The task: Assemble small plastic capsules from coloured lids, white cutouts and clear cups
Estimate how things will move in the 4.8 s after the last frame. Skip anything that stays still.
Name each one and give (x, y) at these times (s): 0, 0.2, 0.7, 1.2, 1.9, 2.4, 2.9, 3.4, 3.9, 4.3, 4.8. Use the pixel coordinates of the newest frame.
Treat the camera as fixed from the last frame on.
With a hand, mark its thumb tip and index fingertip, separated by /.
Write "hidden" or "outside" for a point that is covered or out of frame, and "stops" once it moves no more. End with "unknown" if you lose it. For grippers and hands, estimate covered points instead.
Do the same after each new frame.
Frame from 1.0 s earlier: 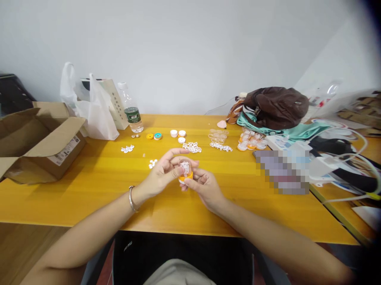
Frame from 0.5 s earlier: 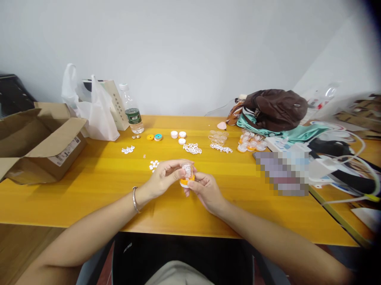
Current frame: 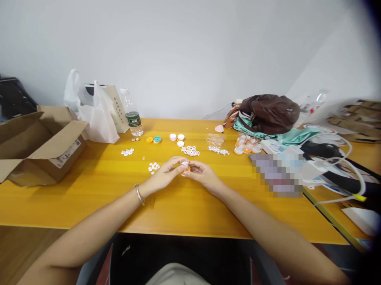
assembled orange capsule with clear cup: (186, 167) (188, 165) (242, 131) hidden hidden hidden hidden hidden hidden hidden hidden
left hand: (186, 166)/(192, 162) (186, 168)/(188, 157) (192, 197)/(194, 174) (192, 197)/(194, 174) (191, 199)/(194, 177) (118, 151)/(122, 146) (123, 149)/(125, 149) (185, 189)/(190, 189) (157, 156)/(158, 155) (144, 150)/(145, 149) (152, 141)/(152, 138)
right hand: (184, 174)/(183, 166) (186, 171)/(186, 164) (236, 132)/(241, 127) (230, 140)/(234, 139) (199, 185)/(195, 170) (199, 184)/(194, 169) (199, 184)/(195, 169) (199, 184)/(194, 170) (199, 184)/(195, 169) (193, 179)/(187, 168) (188, 198)/(183, 183)

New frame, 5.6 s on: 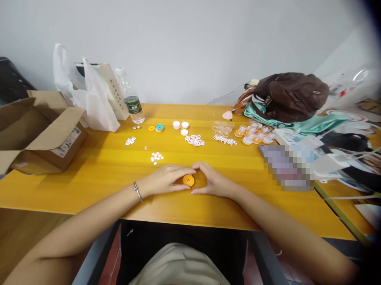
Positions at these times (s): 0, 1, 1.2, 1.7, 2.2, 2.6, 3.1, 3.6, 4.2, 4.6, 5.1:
orange round lid: (189, 180) (185, 182) (185, 182) (185, 180) (185, 182) (186, 182) (186, 183) (185, 177) (189, 165) stops
left hand: (189, 188)/(197, 174) (145, 146)/(146, 146) (148, 149)/(148, 147) (148, 150)/(147, 148) (146, 150)/(146, 149) (146, 151)/(147, 150) (145, 153)/(146, 150) (182, 173)/(185, 172) (186, 164)/(188, 162) (188, 164)/(190, 164) (188, 165)/(190, 166)
right hand: (193, 193)/(190, 172) (193, 194)/(186, 177) (191, 193)/(185, 176) (189, 187)/(185, 176) (189, 189)/(185, 177) (189, 190)/(185, 178) (189, 190)/(185, 178) (187, 183)/(183, 174) (191, 171)/(189, 163) stops

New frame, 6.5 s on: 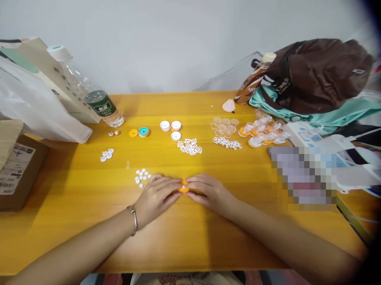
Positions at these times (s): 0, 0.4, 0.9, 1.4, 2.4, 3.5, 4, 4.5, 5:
left hand: (179, 194)/(184, 187) (178, 194)/(185, 190) (175, 197)/(184, 192) (171, 191)/(179, 184) (154, 174)/(151, 177) (173, 189)/(180, 185) (169, 183)/(178, 174) (147, 176)/(147, 177) (151, 176)/(151, 178)
right hand: (190, 193)/(186, 189) (190, 193)/(187, 190) (192, 195)/(186, 192) (189, 192)/(186, 188) (188, 191)/(183, 182) (186, 189)/(181, 182) (186, 186)/(181, 178) stops

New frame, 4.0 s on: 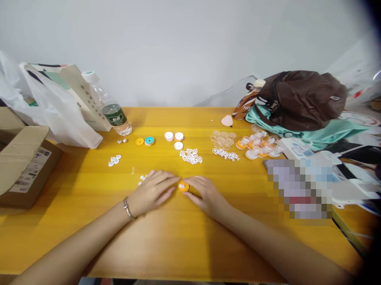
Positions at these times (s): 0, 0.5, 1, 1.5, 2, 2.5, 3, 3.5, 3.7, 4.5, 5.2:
orange round lid: (183, 187) (183, 187) (182, 187) (183, 187) (183, 187) (182, 192) (182, 192) (182, 193) (182, 193) (185, 193) (185, 198)
left hand: (171, 189)/(179, 180) (150, 182)/(150, 183) (154, 182)/(154, 184) (171, 200)/(178, 196) (182, 198)/(184, 180) (181, 198)/(184, 185) (181, 198)/(184, 186) (180, 198)/(186, 185) (178, 197)/(188, 186) (178, 195)/(182, 191) (182, 199)/(180, 200)
right hand: (187, 193)/(182, 184) (188, 195)/(183, 184) (189, 193)/(183, 185) (190, 201)/(185, 193) (195, 194)/(188, 194) (192, 197)/(187, 195) (192, 196)/(186, 193) (189, 199)/(183, 194) (189, 201)/(185, 197) (187, 200)/(185, 193) (183, 207)/(183, 201)

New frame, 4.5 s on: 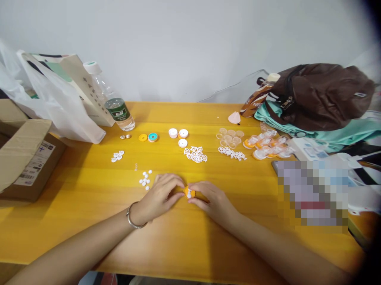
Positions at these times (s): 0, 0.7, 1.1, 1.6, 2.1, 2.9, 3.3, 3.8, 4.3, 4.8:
orange round lid: (189, 192) (189, 198) (186, 200) (184, 199) (184, 201) (184, 201) (185, 193) (190, 187) (192, 186) (193, 191)
left hand: (182, 194)/(186, 190) (186, 198)/(184, 199) (184, 202)/(181, 202) (183, 201)/(177, 202) (179, 202)/(176, 203) (177, 210)/(177, 209) (180, 193)/(184, 185) (188, 187)/(186, 184) (185, 186)/(188, 182) (189, 188)/(192, 188)
right hand: (191, 199)/(189, 192) (186, 207)/(187, 200) (185, 207)/(184, 203) (185, 209)/(184, 204) (185, 209)/(184, 206) (185, 209)/(184, 206) (191, 200)/(187, 187) (194, 195)/(191, 181) (194, 194)/(190, 180) (192, 195)/(188, 187)

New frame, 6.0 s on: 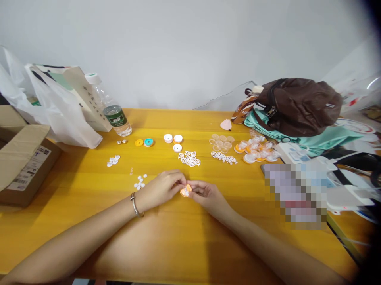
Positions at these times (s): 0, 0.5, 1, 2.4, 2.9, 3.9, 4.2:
orange round lid: (186, 191) (186, 192) (186, 192) (188, 185) (188, 184) (191, 182) (192, 185)
white round cap: (168, 137) (168, 137) (168, 137) (168, 137) (169, 138) (183, 180) (187, 184)
left hand: (183, 185)/(186, 186) (184, 188)/(187, 190) (184, 190)/(188, 192) (185, 180)/(187, 177) (170, 140)/(172, 137) (182, 187)/(187, 173) (188, 193)/(192, 179)
right hand: (187, 193)/(183, 185) (187, 194)/(183, 188) (187, 194)/(184, 186) (191, 193)/(189, 179) stops

